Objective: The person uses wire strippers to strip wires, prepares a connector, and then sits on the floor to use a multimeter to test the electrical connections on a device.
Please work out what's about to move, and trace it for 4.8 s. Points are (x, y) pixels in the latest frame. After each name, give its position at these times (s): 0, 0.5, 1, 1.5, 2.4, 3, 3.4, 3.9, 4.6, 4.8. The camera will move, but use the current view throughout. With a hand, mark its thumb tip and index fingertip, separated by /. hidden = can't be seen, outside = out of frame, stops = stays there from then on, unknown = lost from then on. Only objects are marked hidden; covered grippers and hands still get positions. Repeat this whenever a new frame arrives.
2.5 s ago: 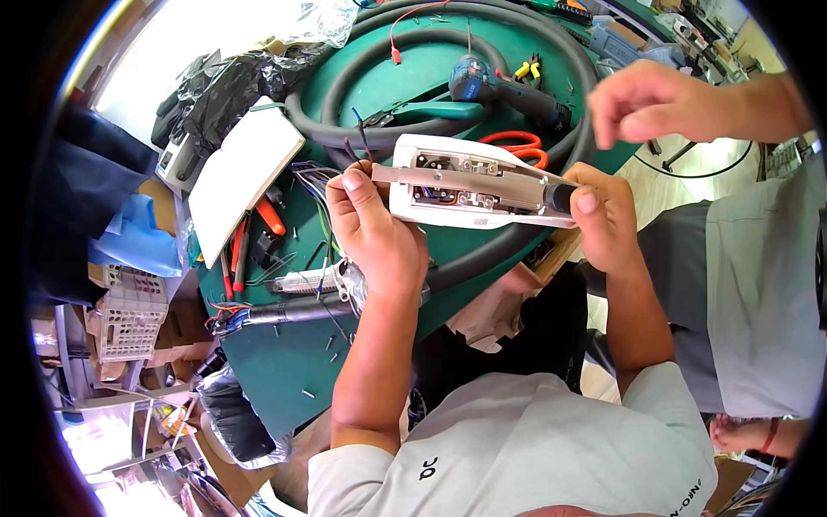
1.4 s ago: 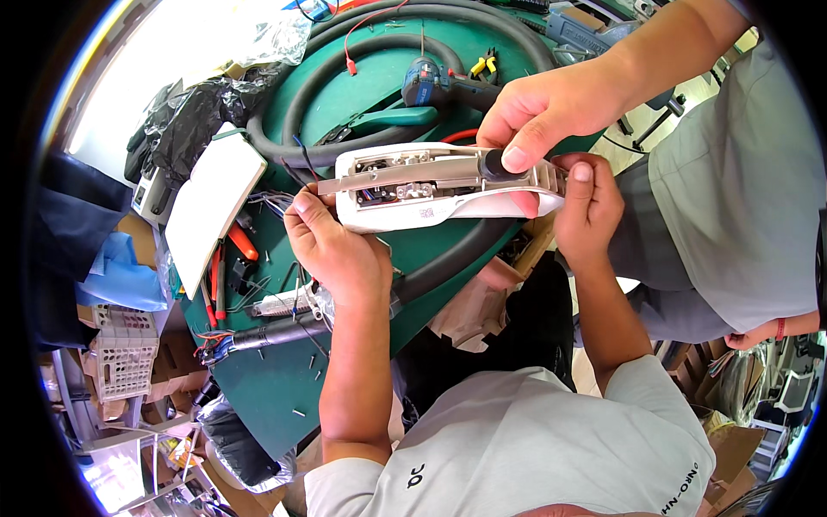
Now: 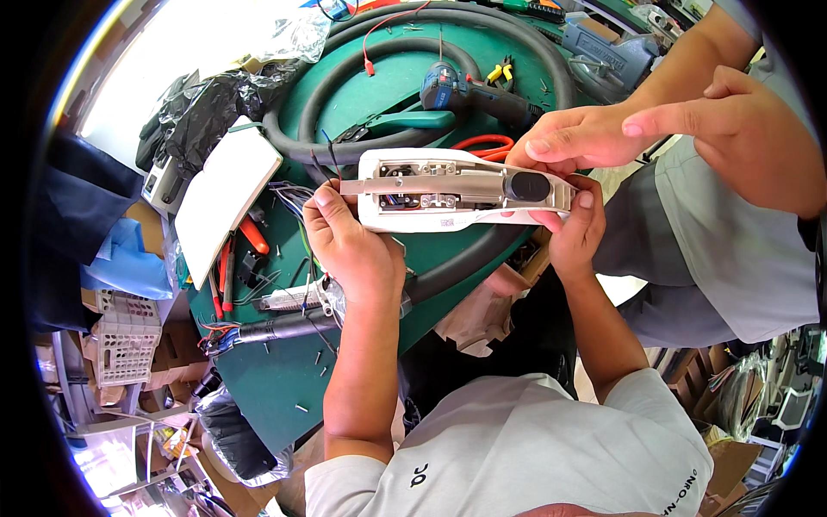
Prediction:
right hand: (588, 191)/(561, 178) (589, 191)/(562, 179) (588, 191)/(561, 178) (596, 196)/(585, 174) (558, 239)/(568, 208) (504, 215)/(522, 180) (506, 203)/(517, 170) (520, 183)/(526, 160) (510, 152)/(500, 185) (515, 163)/(497, 191)

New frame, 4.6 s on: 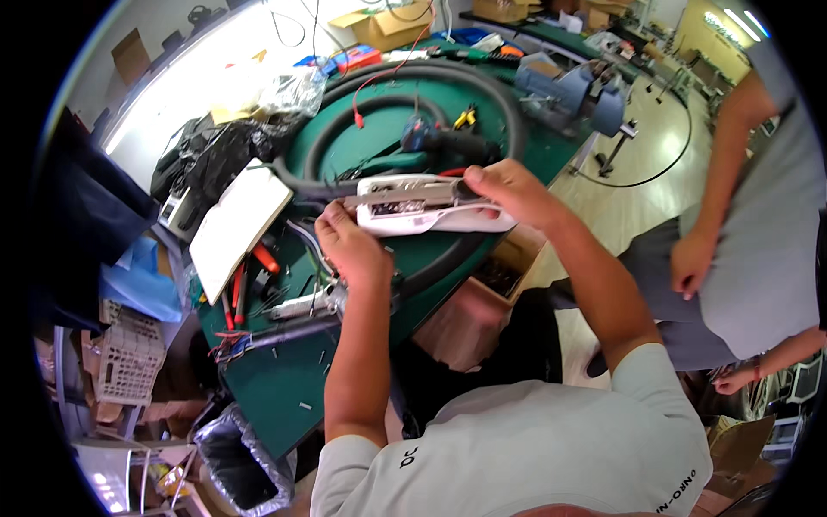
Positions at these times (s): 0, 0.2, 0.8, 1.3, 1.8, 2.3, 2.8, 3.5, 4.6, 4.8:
white charging connector with wires: (423, 204) (420, 208) (410, 212) (467, 110) (501, 76) (427, 94) (389, 167) (383, 152) stops
left hand: (329, 206)/(341, 204) (327, 211)/(341, 211) (318, 223)/(332, 217) (310, 126)/(328, 136) (352, 88)/(365, 105) (277, 82)/(301, 85) (233, 171)/(260, 176) (262, 150)/(284, 158) (269, 152)/(289, 157) (276, 143)/(293, 150)
right hand: (465, 174)/(464, 202) (468, 180)/(461, 207) (469, 198)/(486, 225) (544, 91)/(546, 142) (564, 51)/(580, 105) (478, 88)/(486, 138) (488, 142)/(488, 139) (486, 159)/(492, 155) (463, 153)/(487, 145) (467, 148)/(489, 141)

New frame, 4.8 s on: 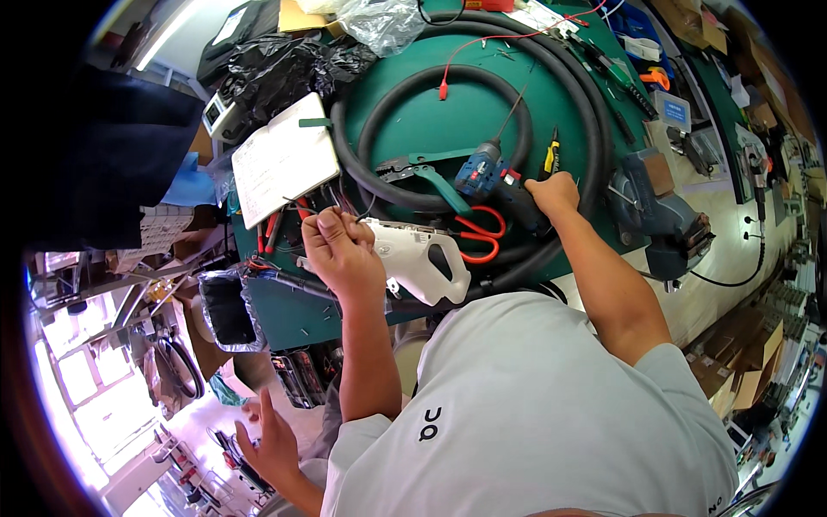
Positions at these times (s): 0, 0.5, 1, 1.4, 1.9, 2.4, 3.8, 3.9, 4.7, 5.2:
white charging connector with wires: (411, 258) (422, 256) (422, 251) (419, 255) (421, 260) (433, 242) (429, 242) (431, 240) (436, 235) (454, 236)
green-handled wire strippers: hidden hidden hidden hidden hidden hidden (557, 150) (581, 174) (579, 204) (570, 184)
blue cordless drill: (498, 182) (501, 185) (500, 187) (496, 188) (496, 188) (500, 189) (468, 141) stops
small yellow-handled pliers: (552, 156) (552, 156) (552, 156) (552, 156) (552, 156) (552, 156) (533, 126) (537, 132) (539, 152) (539, 152)
left hand: (322, 210)/(338, 217) (333, 199)/(346, 209) (354, 171)/(369, 180) (388, 151)/(393, 168) (409, 147)/(403, 160) (393, 131)/(411, 146) (357, 169)/(376, 180) (361, 168)/(380, 178) (389, 147)/(400, 160) (427, 141)/(431, 144)
right hand: (530, 185)/(558, 184) (536, 188)/(562, 186) (533, 194)/(556, 189) (534, 193)/(557, 188) (537, 193)/(557, 186) (530, 186)/(542, 192) (546, 140)/(563, 141) (562, 160)/(573, 150) (596, 164)/(551, 163) (583, 173)/(537, 148)

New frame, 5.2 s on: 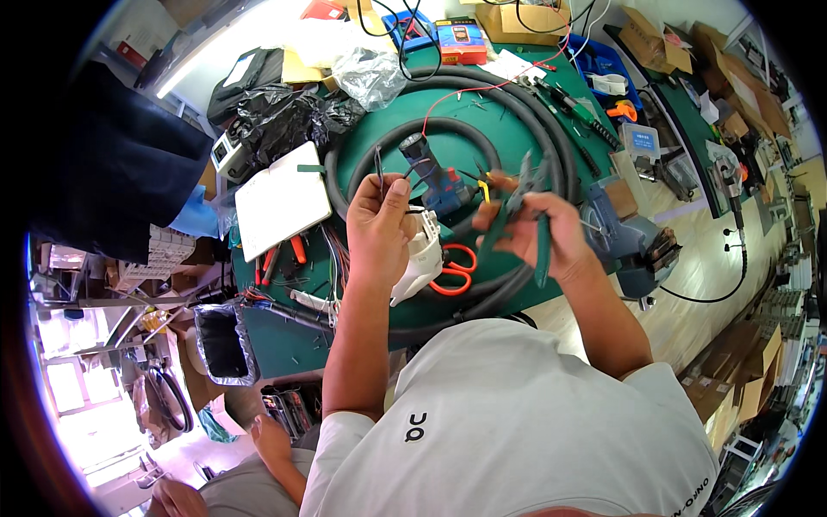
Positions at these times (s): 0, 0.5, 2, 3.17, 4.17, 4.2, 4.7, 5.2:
white charging connector with wires: (420, 257) (418, 258) (437, 259) (432, 263) (433, 268) (432, 268) (442, 263) (445, 261)
green-handled wire strippers: (522, 211) (472, 186) (456, 199) (459, 213) (470, 224) (470, 224) (469, 235) (476, 238)
left hand: (397, 179)/(401, 183) (391, 176)/(407, 174) (405, 195)/(413, 217) (418, 209)/(422, 213) (436, 222)/(439, 220) (438, 222)/(440, 218) (426, 228)/(441, 236) (436, 220)/(446, 240)
right hand: (531, 199)/(493, 183) (477, 207)/(465, 168) (467, 218)/(459, 179) (470, 231)/(466, 200) (480, 254)/(482, 233) (479, 254)/(481, 234) (476, 262)/(481, 242) (482, 275)/(477, 263)

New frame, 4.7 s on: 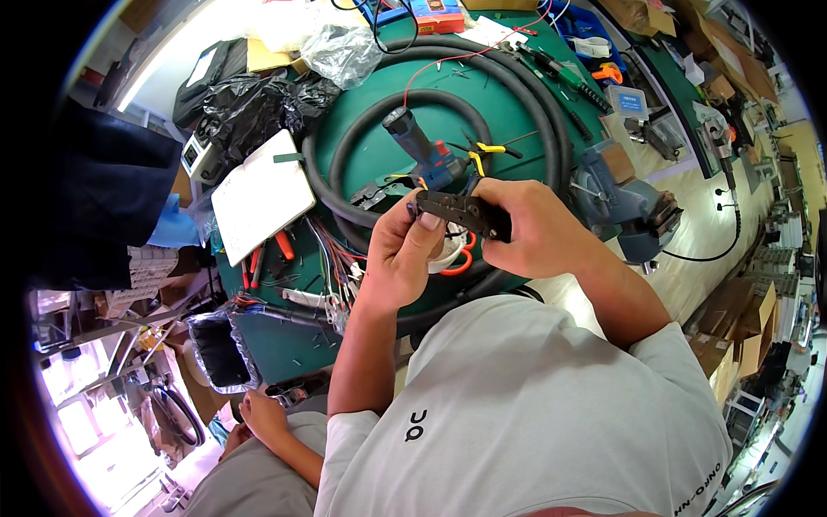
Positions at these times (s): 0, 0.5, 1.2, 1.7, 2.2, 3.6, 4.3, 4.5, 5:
white charging connector with wires: (451, 249) (455, 247) (461, 252) (469, 253) (470, 252) (448, 253) (459, 261) (453, 255) (455, 254)
green-handled wire strippers: (476, 215) (484, 218) (488, 217) (492, 219) (493, 219) (513, 184) (495, 181) (493, 186) (491, 213)
left hand: (430, 212)/(447, 219) (440, 203)/(452, 222) (452, 218)/(459, 215) (453, 224)/(463, 216) (456, 216)/(463, 231) (414, 211)/(427, 219) (461, 218)/(454, 214) (441, 208)/(441, 212) (444, 208)/(440, 209)
right hand: (486, 243)/(488, 221) (494, 258)/(487, 245) (502, 238)/(501, 208) (516, 233)/(509, 204) (507, 238)/(511, 209) (494, 217)/(491, 200) (475, 213)/(482, 201) (497, 218)/(498, 192) (504, 230)/(507, 204)

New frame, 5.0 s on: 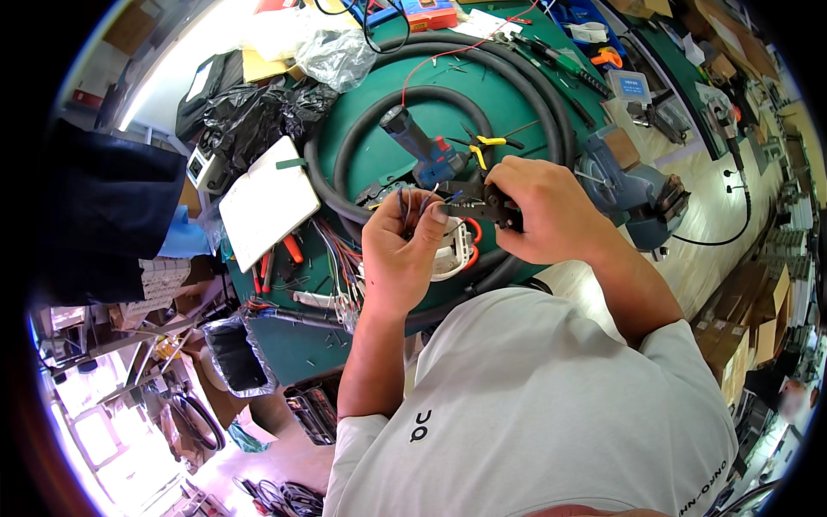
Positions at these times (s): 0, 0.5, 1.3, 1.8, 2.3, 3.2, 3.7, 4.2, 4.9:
white charging connector with wires: (454, 249) (455, 248) (460, 257) (443, 248) (416, 251) (374, 278) (411, 287) (326, 328) (279, 421)
green-handled wire strippers: (488, 206) (489, 204) (487, 215) (507, 183) (513, 171) (506, 183) (501, 191) stops
left hand: (439, 204)/(437, 205) (443, 204)/(440, 204) (457, 223)/(456, 221) (415, 239)/(422, 243) (371, 215)/(392, 213) (458, 234)/(453, 243) (392, 267)/(404, 272) (213, 381)/(241, 372) (229, 506)/(238, 498)
right hand: (504, 222)/(505, 196) (504, 223)/(510, 198) (499, 242)/(508, 221) (516, 187)/(524, 184) (523, 192)/(536, 179) (462, 222)/(462, 212) (467, 194)/(469, 215) (450, 224)/(453, 236) (311, 235)/(325, 231)

